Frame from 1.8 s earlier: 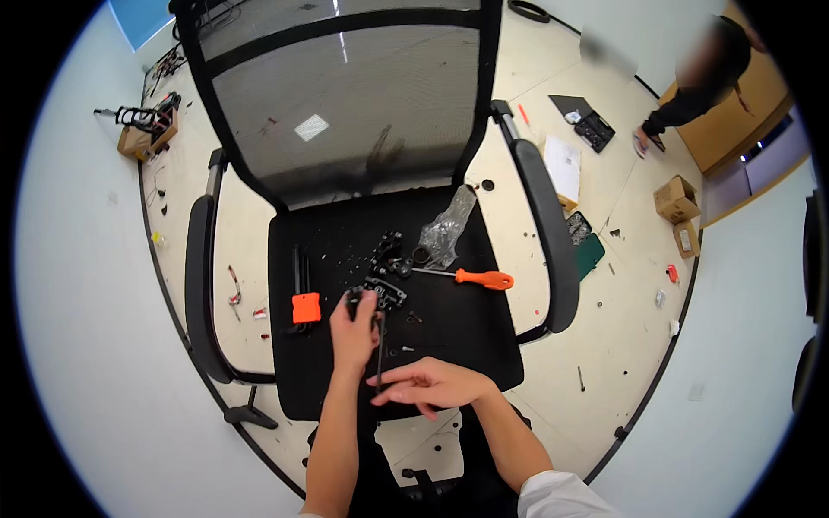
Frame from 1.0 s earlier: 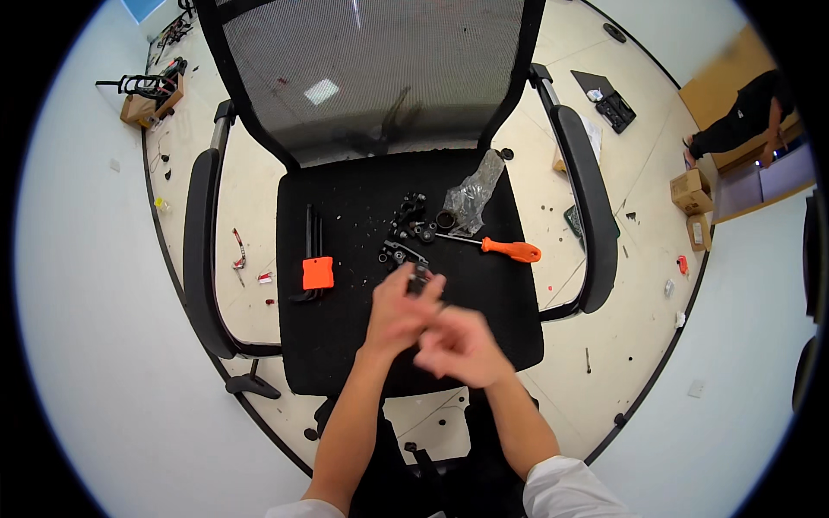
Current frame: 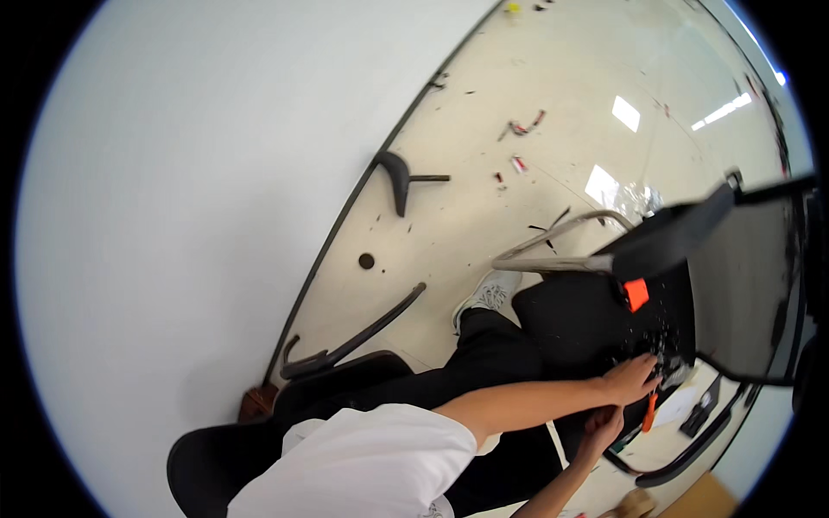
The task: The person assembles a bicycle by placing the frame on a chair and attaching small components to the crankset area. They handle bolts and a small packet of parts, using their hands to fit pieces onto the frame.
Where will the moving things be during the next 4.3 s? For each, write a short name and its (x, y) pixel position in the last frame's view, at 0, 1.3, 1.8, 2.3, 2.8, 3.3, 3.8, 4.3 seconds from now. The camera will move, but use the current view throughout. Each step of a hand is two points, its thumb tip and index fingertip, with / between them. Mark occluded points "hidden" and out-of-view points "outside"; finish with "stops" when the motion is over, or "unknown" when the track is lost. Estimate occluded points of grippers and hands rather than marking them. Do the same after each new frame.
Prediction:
black brake caliper: hidden (612, 350) (618, 375) (650, 408) (650, 408) hidden hidden hidden
left hand: (657, 377)/(649, 365) (601, 351)/(611, 333) (586, 363)/(605, 347) (712, 371)/(730, 347) unknown
right hand: (624, 404)/(609, 413) (608, 378)/(622, 378) (598, 379)/(613, 371) outside outside unknown

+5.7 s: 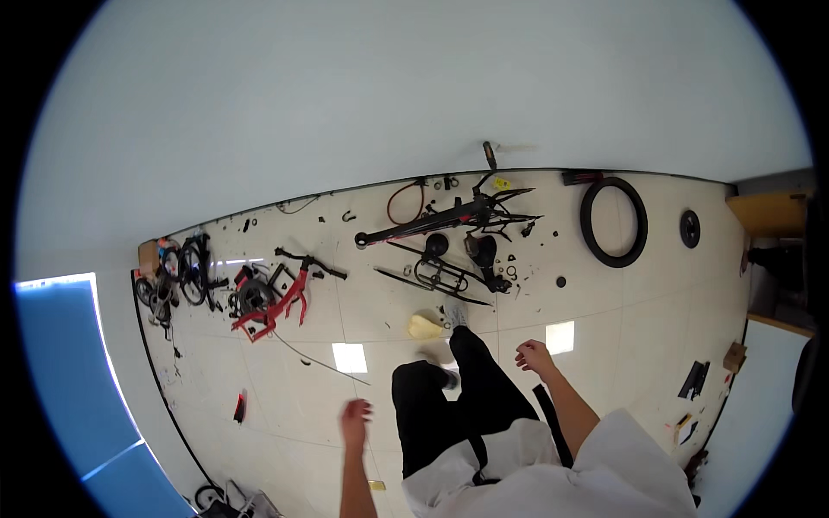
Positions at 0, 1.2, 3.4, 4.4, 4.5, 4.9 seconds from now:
black and red bicycle frame with crankset: (460, 215) (453, 223) (513, 481) outside outside outside
left hand: (361, 401)/(366, 402) (372, 356)/(365, 347) (464, 311)/(459, 302) (694, 427)/(690, 424) (693, 426)/(690, 423) (671, 420)/(666, 419)
right hand: (517, 348)/(516, 350) (460, 211)/(463, 216) (504, 495)/(499, 494) outside outside outside

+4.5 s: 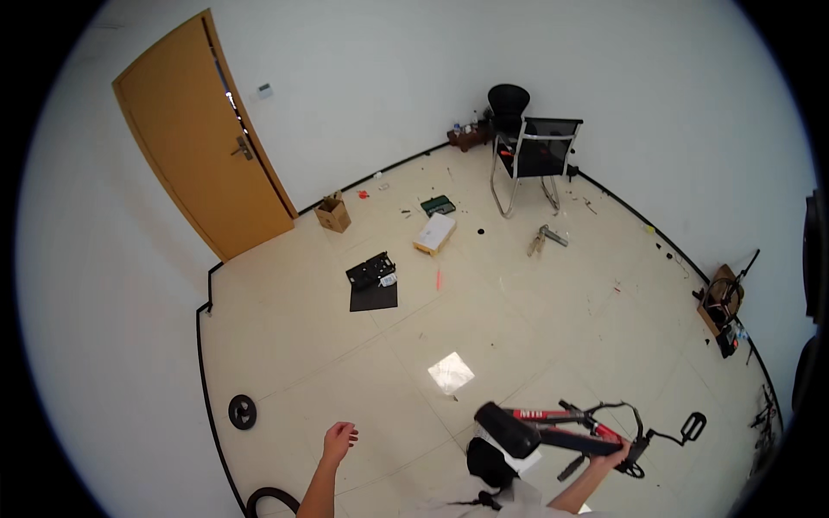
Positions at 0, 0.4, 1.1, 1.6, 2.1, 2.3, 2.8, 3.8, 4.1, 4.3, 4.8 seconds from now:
black and red bicycle frame with crankset: (586, 435) (573, 309) (561, 121) (551, 100) (564, 108) (564, 122) (552, 155) (543, 159) (545, 145) stops
left hand: (350, 432)/(353, 433) (380, 437)/(384, 443) (410, 209)/(412, 214) (401, 236)/(404, 244) (388, 168)/(391, 173) (406, 153)/(407, 159) (434, 116)/(432, 121) (530, 128)/(527, 129) (555, 148)/(553, 151) (562, 157)/(560, 161) (568, 156)/(564, 160)
right hand: (624, 439)/(618, 437) (616, 295)/(614, 302) (577, 120)/(578, 120) (556, 103)/(560, 102) (560, 111)/(562, 112) (558, 124)/(559, 125) (541, 153)/(544, 155) (526, 149)/(527, 154) (531, 131)/(532, 135) (536, 130)/(537, 133) (534, 122)/(534, 125)

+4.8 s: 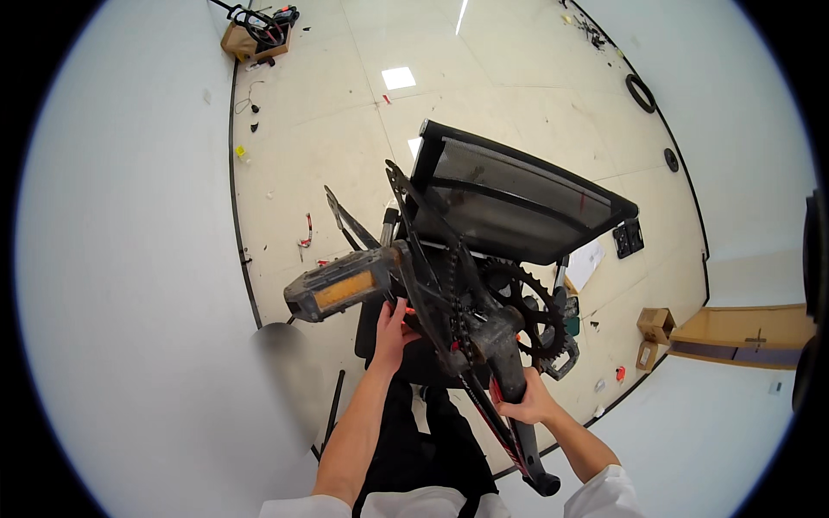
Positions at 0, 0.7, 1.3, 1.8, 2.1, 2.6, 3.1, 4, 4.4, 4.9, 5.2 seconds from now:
black and red bicycle frame with crankset: (473, 339) (487, 357) (498, 415) (507, 394) (497, 377) (477, 356) (473, 351) (471, 347) (478, 351) stops
left hand: (399, 300)/(409, 302) (405, 302)/(407, 300) (437, 374)/(433, 371) (452, 377)/(446, 374) (441, 364)/(435, 360) (422, 350)/(418, 347) (420, 343)/(417, 334) (418, 343)/(414, 338) (409, 418)/(408, 414) (420, 366)/(420, 362) (426, 330)/(425, 316)
right hand: (497, 406)/(499, 396) (520, 415)/(514, 388) (533, 461)/(530, 434) (537, 430)/(530, 420) (530, 407)/(521, 397) (515, 375)/(505, 368) (504, 368)/(499, 362) (508, 363)/(518, 342) (490, 387)/(504, 380) (471, 343)/(484, 332) (472, 327)/(488, 315)

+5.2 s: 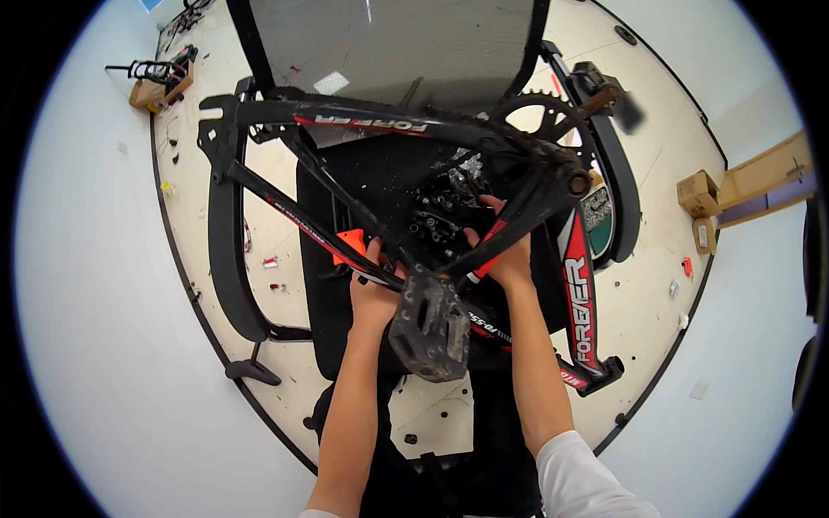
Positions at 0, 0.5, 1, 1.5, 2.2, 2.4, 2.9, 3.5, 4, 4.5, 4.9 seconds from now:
black brake caliper: (437, 231) (432, 231) (428, 234) (468, 240) (494, 284) (488, 289) (477, 357) (380, 325) (367, 316) stops
left hand: (396, 268)/(385, 245) (405, 267)/(402, 233) (406, 264)/(400, 242) (396, 267)/(393, 250) (407, 317)/(404, 307) (419, 327)/(415, 311) (481, 357)/(480, 339) (367, 326)/(387, 305) (366, 321)/(368, 295) (366, 305)/(352, 304) (362, 293)/(368, 288)
right hand: (472, 233)/(488, 200) (447, 244)/(455, 224) (439, 245)/(448, 237) (470, 241)/(482, 240) (503, 284)/(503, 289) (498, 281)/(497, 286) (492, 353)/(495, 351) (482, 265)/(480, 247) (491, 255)/(497, 247) (511, 263)/(512, 274) (424, 361)/(426, 359)

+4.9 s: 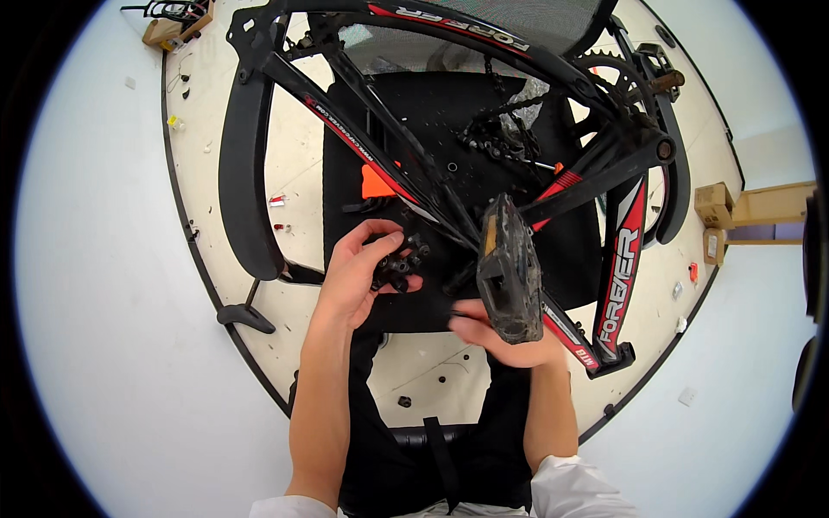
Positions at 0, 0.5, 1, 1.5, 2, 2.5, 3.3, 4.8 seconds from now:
black brake caliper: (400, 263) (376, 251) (378, 272) (381, 283) (396, 264) (379, 261) (373, 233) (379, 253)
black hex key: hidden (408, 284) (407, 257) (405, 268) (413, 246) (409, 276) (397, 250) (413, 241)
left hand: (396, 232)/(401, 229) (367, 219)/(386, 218) (383, 232)/(398, 247) (385, 246)/(398, 266) (388, 222)/(406, 229) (356, 227)/(367, 222) (363, 232)/(369, 251) (353, 211)/(362, 247)
right hand: (461, 319)/(460, 317) (402, 276)/(424, 303) (414, 254)/(431, 284) (408, 270)/(418, 287) (417, 242)/(417, 273) (385, 286)/(396, 286) (388, 256)/(387, 267) (382, 273)/(397, 236)

